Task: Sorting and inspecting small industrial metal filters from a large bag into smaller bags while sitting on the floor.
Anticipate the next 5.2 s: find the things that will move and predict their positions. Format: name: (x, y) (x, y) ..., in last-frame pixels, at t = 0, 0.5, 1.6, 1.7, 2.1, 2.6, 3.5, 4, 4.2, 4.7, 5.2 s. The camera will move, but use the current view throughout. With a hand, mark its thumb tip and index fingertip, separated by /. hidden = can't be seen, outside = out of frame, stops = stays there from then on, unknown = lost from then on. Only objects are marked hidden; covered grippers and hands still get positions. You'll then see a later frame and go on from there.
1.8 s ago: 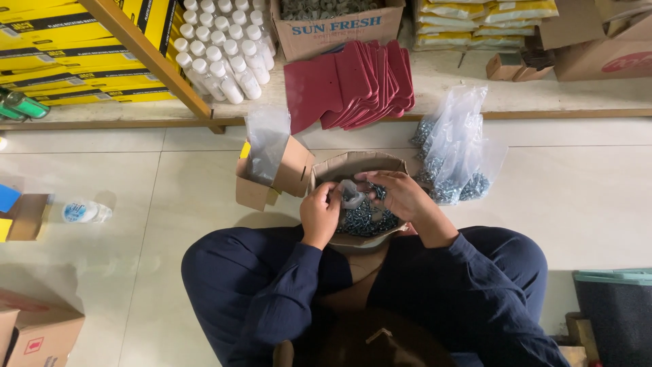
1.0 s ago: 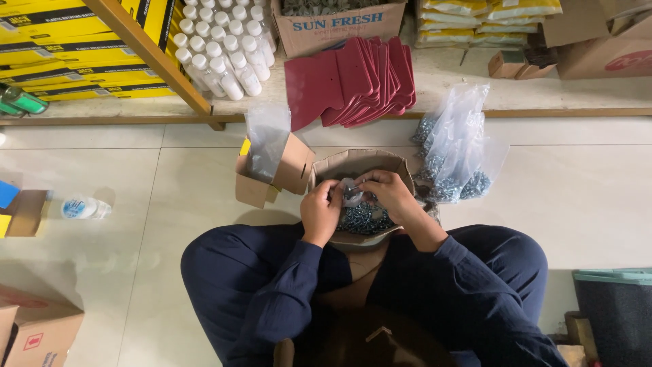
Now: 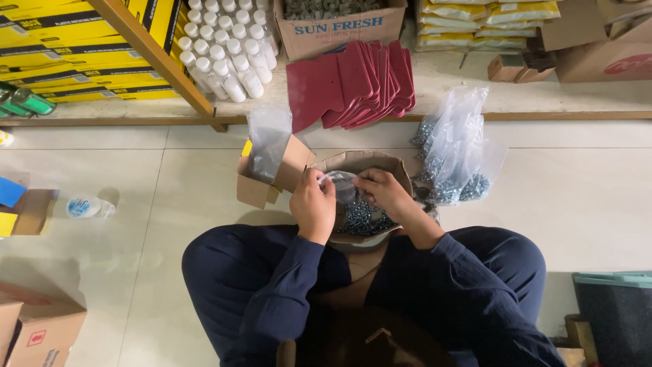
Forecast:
small clear plastic bag: (341, 187) (341, 185) (334, 183) (333, 179) (337, 176) (331, 175) (332, 175) (333, 178) (330, 177) (327, 177) (333, 178)
handful of small metal filters: hidden hidden hidden hidden hidden (373, 179) (374, 186) (361, 163) (353, 161) hidden hidden
left hand: (326, 181)/(321, 180) (328, 186)/(320, 177) (314, 175)/(313, 178) (323, 176)/(312, 186) (326, 187)/(323, 197) stops
right hand: (356, 177)/(356, 183) (361, 181)/(360, 183) (347, 179)/(349, 180) (346, 179)/(350, 181) (348, 170)/(359, 176) (368, 162)/(361, 164) (369, 180)/(361, 173) (351, 166)/(347, 156) (342, 165)/(335, 156) (334, 172)/(337, 169) (370, 173)/(360, 166)

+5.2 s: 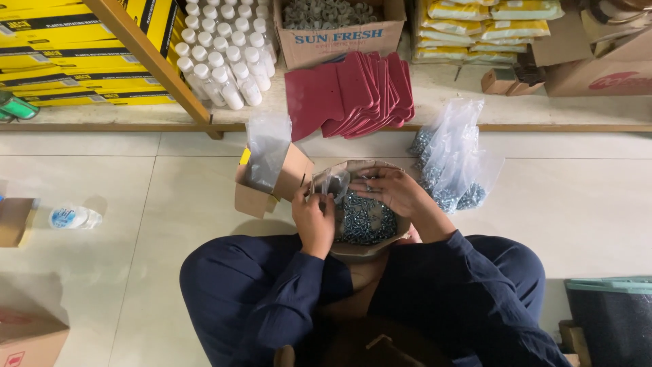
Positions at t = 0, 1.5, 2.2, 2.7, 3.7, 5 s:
handful of small metal filters: hidden hidden hidden hidden (382, 195) (374, 181)
right hand: (370, 181)/(360, 173) (359, 168)/(354, 179) (351, 237)/(346, 229) (358, 243)/(368, 234) (384, 181)/(370, 183) (369, 167)/(361, 169)

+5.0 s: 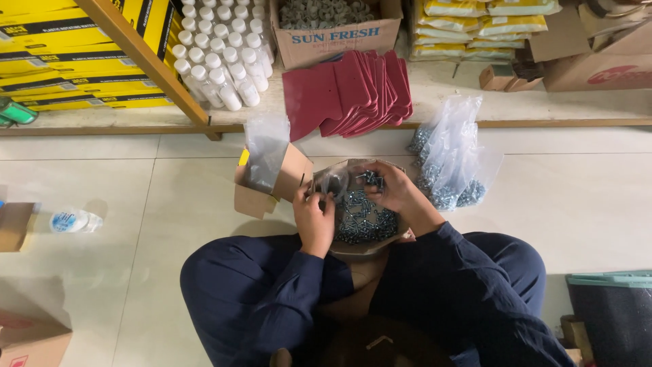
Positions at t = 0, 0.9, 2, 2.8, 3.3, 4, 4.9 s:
handful of small metal filters: (373, 179) (359, 182) hidden (374, 180) (360, 180) (370, 186) (377, 191)
right hand: (368, 165)/(359, 167) (350, 166)/(342, 169) (333, 175)/(334, 172) (367, 171)/(361, 164) (352, 164)/(344, 167) (374, 177)/(362, 171) (369, 171)/(365, 175)

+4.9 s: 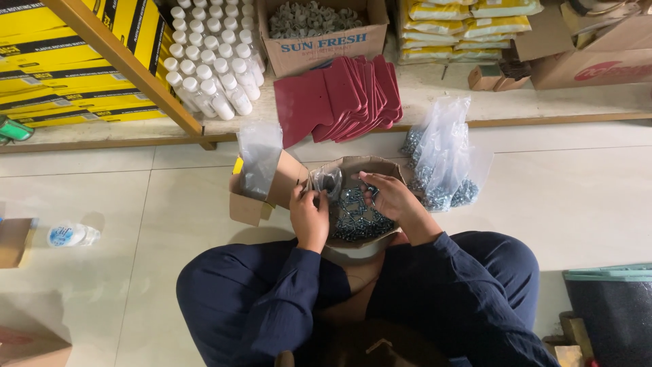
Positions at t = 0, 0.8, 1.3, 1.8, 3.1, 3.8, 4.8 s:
handful of small metal filters: (371, 192) (365, 183) (365, 181) (365, 179) (338, 184) (366, 183) (360, 183)
right hand: (362, 173)/(358, 177) (361, 165)/(358, 172) (333, 174)/(331, 176) (369, 187)/(361, 168) (332, 175)/(327, 170) (361, 169)/(354, 170) (359, 172)/(355, 173)

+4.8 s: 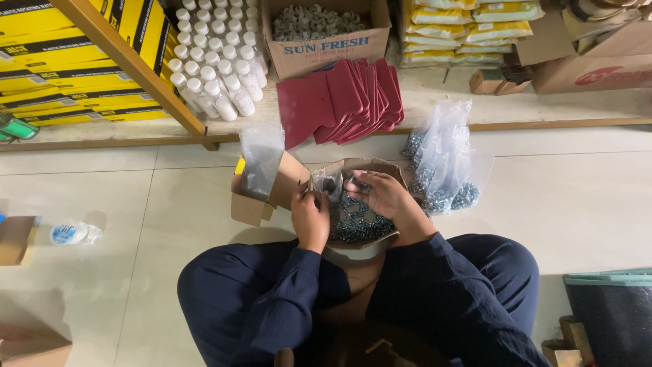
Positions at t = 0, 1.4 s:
right hand: (359, 174)/(355, 174) (333, 163)/(337, 178)

